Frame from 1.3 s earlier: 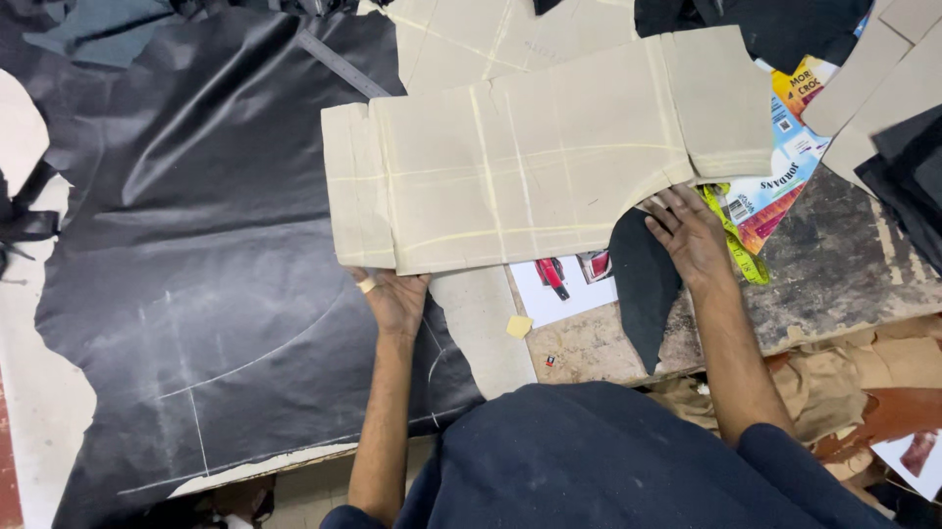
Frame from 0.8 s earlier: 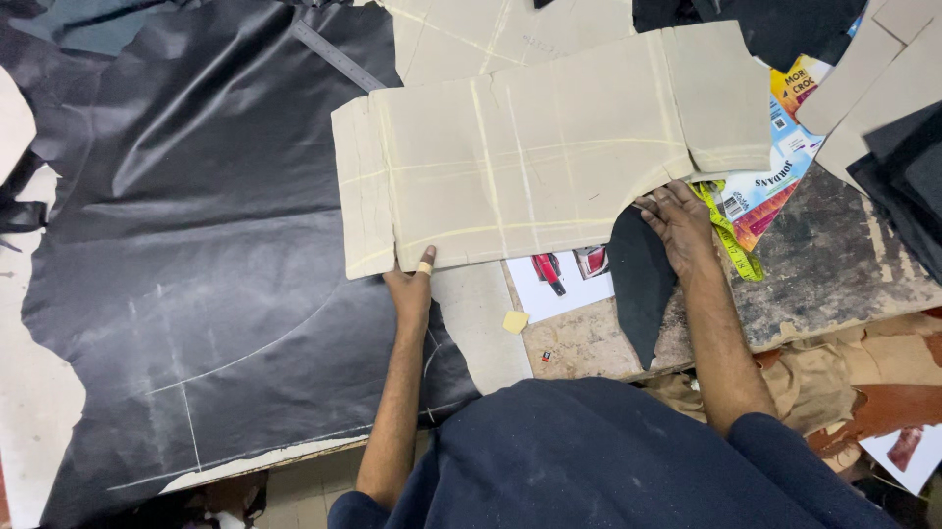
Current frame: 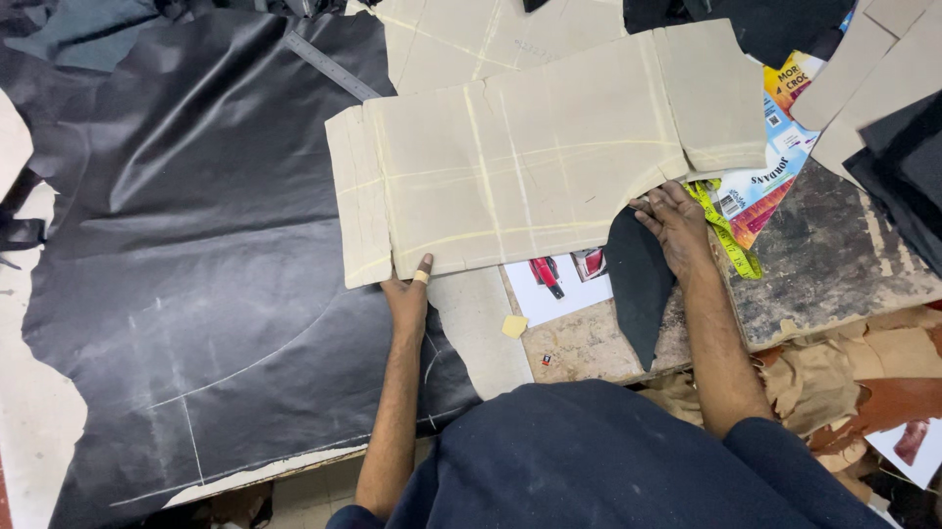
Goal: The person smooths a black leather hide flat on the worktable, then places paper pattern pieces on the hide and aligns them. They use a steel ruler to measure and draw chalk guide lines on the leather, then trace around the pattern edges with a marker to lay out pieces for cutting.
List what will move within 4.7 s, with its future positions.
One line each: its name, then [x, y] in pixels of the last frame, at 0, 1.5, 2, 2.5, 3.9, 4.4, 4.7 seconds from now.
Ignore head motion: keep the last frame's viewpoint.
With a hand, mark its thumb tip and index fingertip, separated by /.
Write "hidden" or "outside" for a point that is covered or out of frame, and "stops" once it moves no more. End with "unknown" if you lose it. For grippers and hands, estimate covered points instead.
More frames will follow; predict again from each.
long beige paper pattern piece: [545, 156] [543, 156] [546, 156] [547, 156] [543, 161] [558, 134] outside
left hand: [428, 259]/[394, 245] [430, 260]/[397, 247] [430, 260]/[394, 247] [430, 259]/[395, 245] [430, 260]/[397, 247] [432, 261]/[414, 246] [430, 260]/[399, 230]
right hand: [652, 195]/[650, 184] [653, 197]/[650, 184] [654, 199]/[649, 184] [653, 197]/[650, 188] [654, 181]/[650, 178] [695, 92]/[720, 72] outside

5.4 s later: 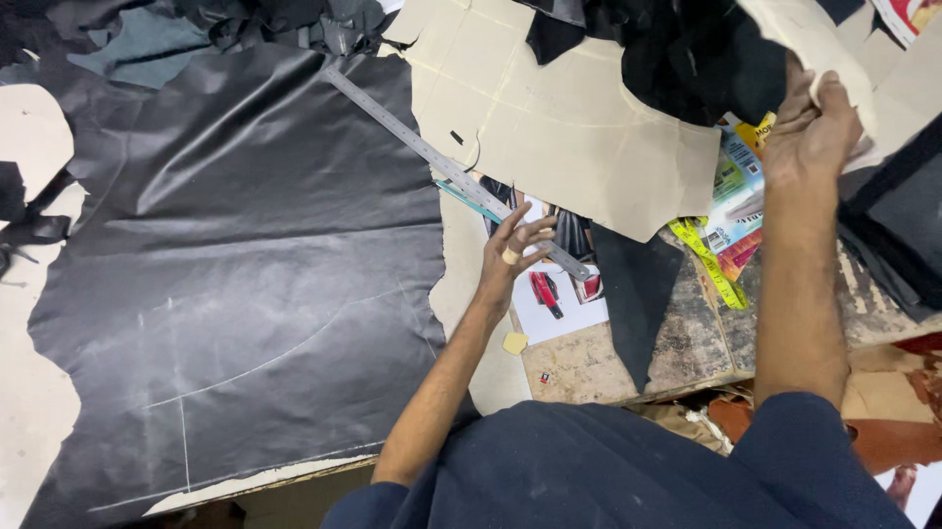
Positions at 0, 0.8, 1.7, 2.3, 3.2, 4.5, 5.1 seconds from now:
long beige paper pattern piece: [817, 51] [460, 256] [481, 254] [486, 256] [492, 259] [492, 269] [447, 208]
left hand: [523, 232]/[523, 202] [361, 292]/[335, 279] [377, 281]/[361, 267] [386, 287]/[371, 273] [389, 287]/[370, 274] [373, 291]/[357, 275] [344, 267]/[314, 248]
right hand: [837, 73]/[821, 63] [542, 339]/[540, 321] [658, 365]/[673, 338] [660, 363]/[677, 339] [665, 362]/[685, 336] [680, 361]/[683, 332] [666, 295]/[671, 267]

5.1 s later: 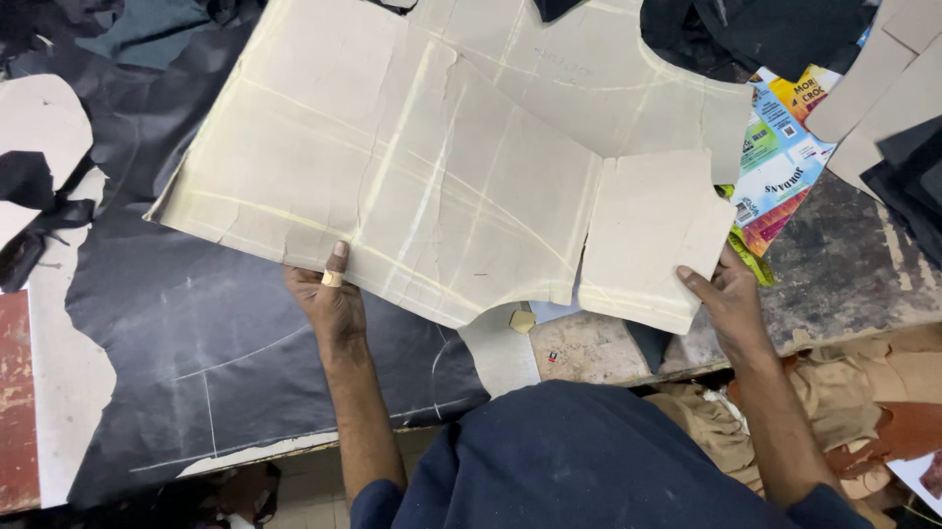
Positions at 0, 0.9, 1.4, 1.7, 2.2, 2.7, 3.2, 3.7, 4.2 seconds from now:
long beige paper pattern piece: [449, 184] [351, 254] [361, 232] [353, 229] stops
wide beige paper pattern piece with handwriting: [589, 81] [573, 82] [490, 179] [431, 248] [312, 387] [365, 408] [364, 396] [368, 389] [373, 383]
left hand: [342, 247]/[312, 229] [287, 344]/[258, 348] [288, 334]/[269, 337] [325, 333]/[361, 306] [206, 473]/[202, 444] [278, 468]/[255, 462] [279, 456]/[258, 452] [281, 448]/[264, 442] [281, 444]/[262, 440]
right hand: [681, 272]/[689, 241] [608, 42]/[641, 21] unknown

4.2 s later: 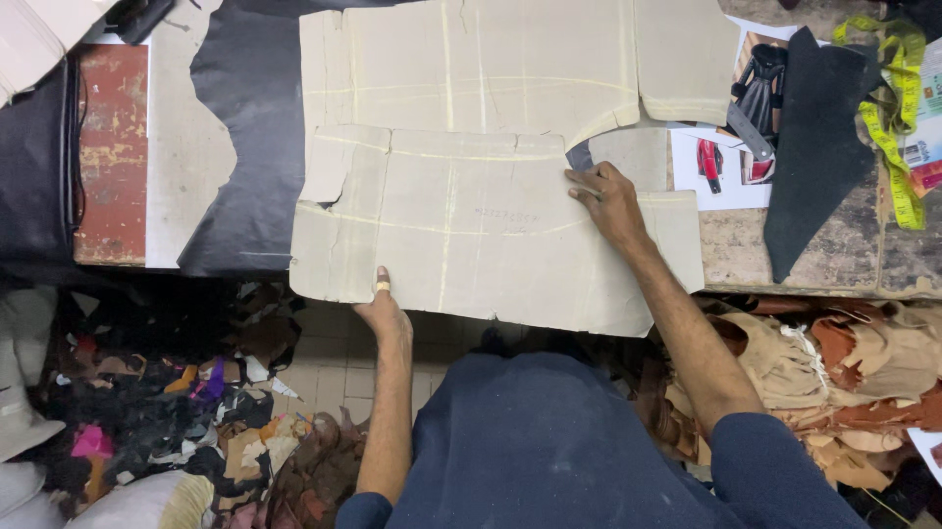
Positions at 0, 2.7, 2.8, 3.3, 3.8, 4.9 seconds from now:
black leather hide with chalk lines: [262, 147] [262, 147] [262, 147] [262, 147] [432, 114] [412, 96]
yellow tailor's chalk: [666, 202] [666, 202] [666, 202] [695, 167] hidden [701, 165]
left hand: [382, 271]/[358, 265] [438, 229]/[413, 210] [448, 248]/[419, 231] [385, 269]/[354, 258] [237, 94]/[195, 101] [248, 55]/[213, 22]
right hand: [570, 194]/[569, 171] [820, 41]/[793, 10] [754, 123]/[724, 102] [696, 163]/[690, 149] [602, 42]/[635, 26] [457, 95]/[497, 38]

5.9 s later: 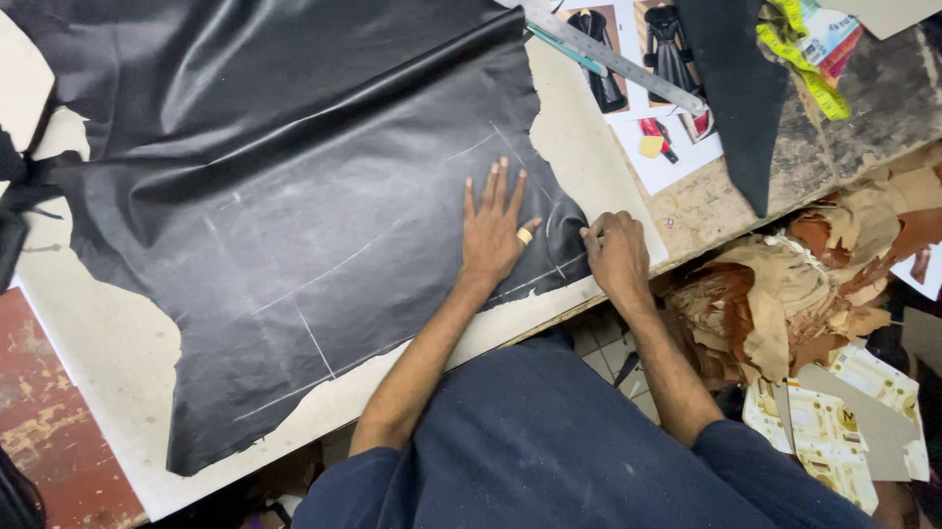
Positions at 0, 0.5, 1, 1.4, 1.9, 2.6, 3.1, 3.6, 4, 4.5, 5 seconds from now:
black leather hide with chalk lines: [324, 184] [352, 188] [348, 207] stops
steel ruler: [606, 56] [606, 56] [606, 56] [596, 46] [632, 56] [564, 280] [544, 274] stops
teal utility knife: [567, 50] [576, 48] [628, 110] [646, 143] stops
left hand: [540, 223]/[516, 171] [545, 248]/[508, 207] [478, 290]/[426, 278] [509, 272]/[481, 252] [495, 249]/[489, 225] [501, 215]/[487, 180] [510, 218]/[492, 183] stops
right hand: [581, 232]/[596, 232] [598, 78]/[587, 56] [619, 138]/[620, 123] [602, 77]/[602, 38] [622, 47]/[617, 33] [615, 391]/[620, 358] [592, 388]/[599, 354] stops

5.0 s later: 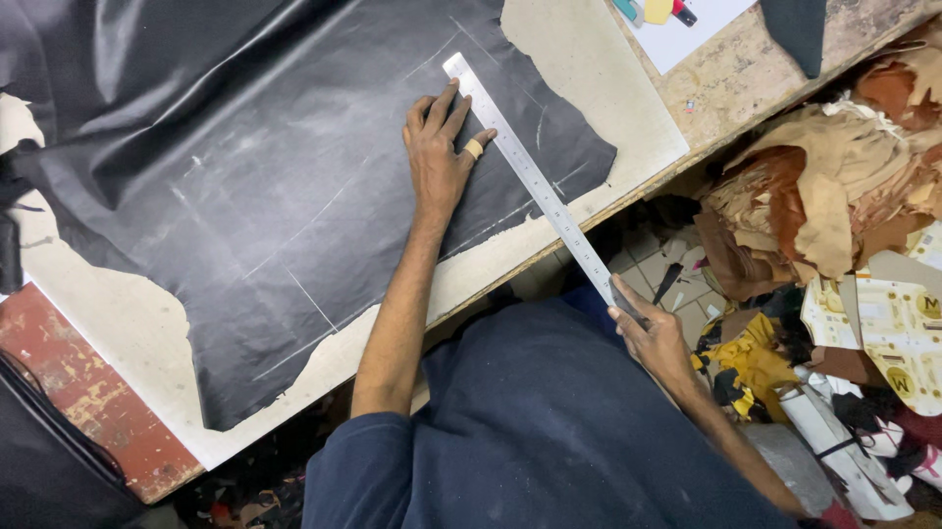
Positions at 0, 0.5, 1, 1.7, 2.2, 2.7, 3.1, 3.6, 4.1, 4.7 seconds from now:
steel ruler: [543, 191] [545, 190] [544, 191] [549, 191] [642, 7] outside stops
teal utility knife: [626, 12] [626, 12] [626, 12] [626, 12] [626, 12] [626, 12] outside [425, 10] [421, 14] outside
left hand: [496, 137]/[466, 99] [495, 136]/[467, 100] [495, 135]/[466, 98] [496, 135]/[467, 99] [486, 127]/[464, 92] [445, 104]/[397, 66] [428, 92]/[316, 49] [432, 97]/[314, 61] [434, 98]/[316, 64] [433, 97]/[321, 64]
right hand: [612, 317]/[615, 280] [612, 314]/[617, 279] [610, 315]/[616, 279] [612, 315]/[617, 279] [700, 168]/[715, 127] outside outside [414, 67]/[407, 65] [429, 68]/[399, 67] [466, 30]/[440, 38]

